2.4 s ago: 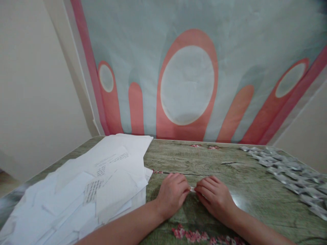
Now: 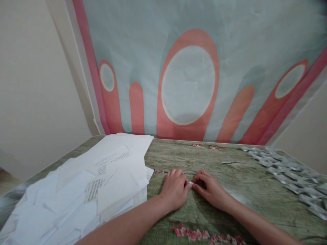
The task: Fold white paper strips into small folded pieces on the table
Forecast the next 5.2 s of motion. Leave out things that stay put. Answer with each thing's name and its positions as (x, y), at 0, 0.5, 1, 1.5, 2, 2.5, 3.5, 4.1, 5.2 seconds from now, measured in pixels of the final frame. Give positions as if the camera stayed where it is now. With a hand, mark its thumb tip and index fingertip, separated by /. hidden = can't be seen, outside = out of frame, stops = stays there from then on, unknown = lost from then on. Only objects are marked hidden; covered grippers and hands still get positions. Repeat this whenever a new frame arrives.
right hand: (194, 185)/(195, 186) (194, 185)/(195, 187) (193, 186)/(194, 188) (194, 185)/(195, 188) (193, 186)/(193, 190) (193, 187)/(198, 194) (193, 187)/(196, 193) (194, 186)/(195, 191) (196, 182)/(197, 189)

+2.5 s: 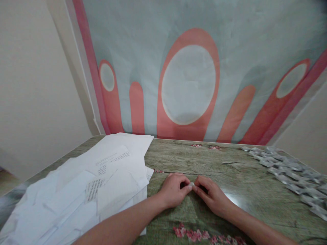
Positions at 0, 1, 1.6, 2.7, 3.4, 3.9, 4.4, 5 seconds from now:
left hand: (191, 188)/(191, 189) (191, 187)/(189, 190) (191, 189)/(191, 190) (191, 183)/(188, 187) (187, 177)/(188, 178) (189, 180)/(188, 180) (190, 184)/(191, 185) (190, 183)/(190, 184)
right hand: (193, 187)/(198, 194) (193, 187)/(196, 193) (194, 186)/(195, 191) (196, 182)/(197, 189) (196, 183)/(196, 188) (196, 183)/(194, 187) stops

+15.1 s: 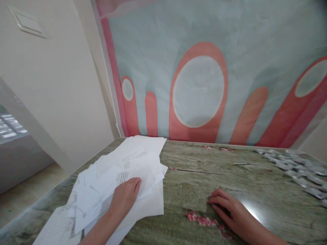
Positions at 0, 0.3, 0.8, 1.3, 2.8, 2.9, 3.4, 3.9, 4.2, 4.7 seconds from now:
white lined paper slip: (145, 185) (144, 186) (192, 210) (204, 201) (200, 198) stops
left hand: (139, 182)/(140, 182) (139, 180)/(140, 181) (193, 192)/(195, 197) (207, 217)/(202, 202) outside/(209, 208) outside/(209, 207) (212, 243)/(208, 205) (204, 225)/(208, 205) stops
right hand: (215, 207)/(208, 207) (215, 206)/(208, 207) (219, 209)/(209, 196) (217, 209)/(211, 209) (212, 195)/(212, 199) (213, 194)/(211, 196) (212, 198)/(205, 194) (212, 196)/(208, 195) stops

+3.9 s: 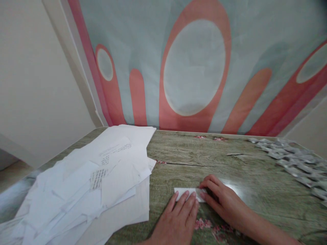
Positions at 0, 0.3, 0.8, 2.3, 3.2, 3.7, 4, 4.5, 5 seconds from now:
white lined paper slip: (190, 194) (190, 195) (191, 195) (189, 192) (192, 176) stops
left hand: (196, 229)/(199, 204) (196, 230)/(199, 205) (195, 229)/(199, 204) (204, 243)/(197, 202) (205, 206)/(200, 183) (203, 200)/(198, 181) stops
right hand: (204, 193)/(200, 192) (204, 194)/(201, 193) (204, 195)/(202, 193) (203, 208)/(197, 206) (208, 190)/(200, 184) (208, 187)/(200, 182) (205, 189)/(197, 183) (211, 186)/(207, 184) (204, 190)/(197, 184)

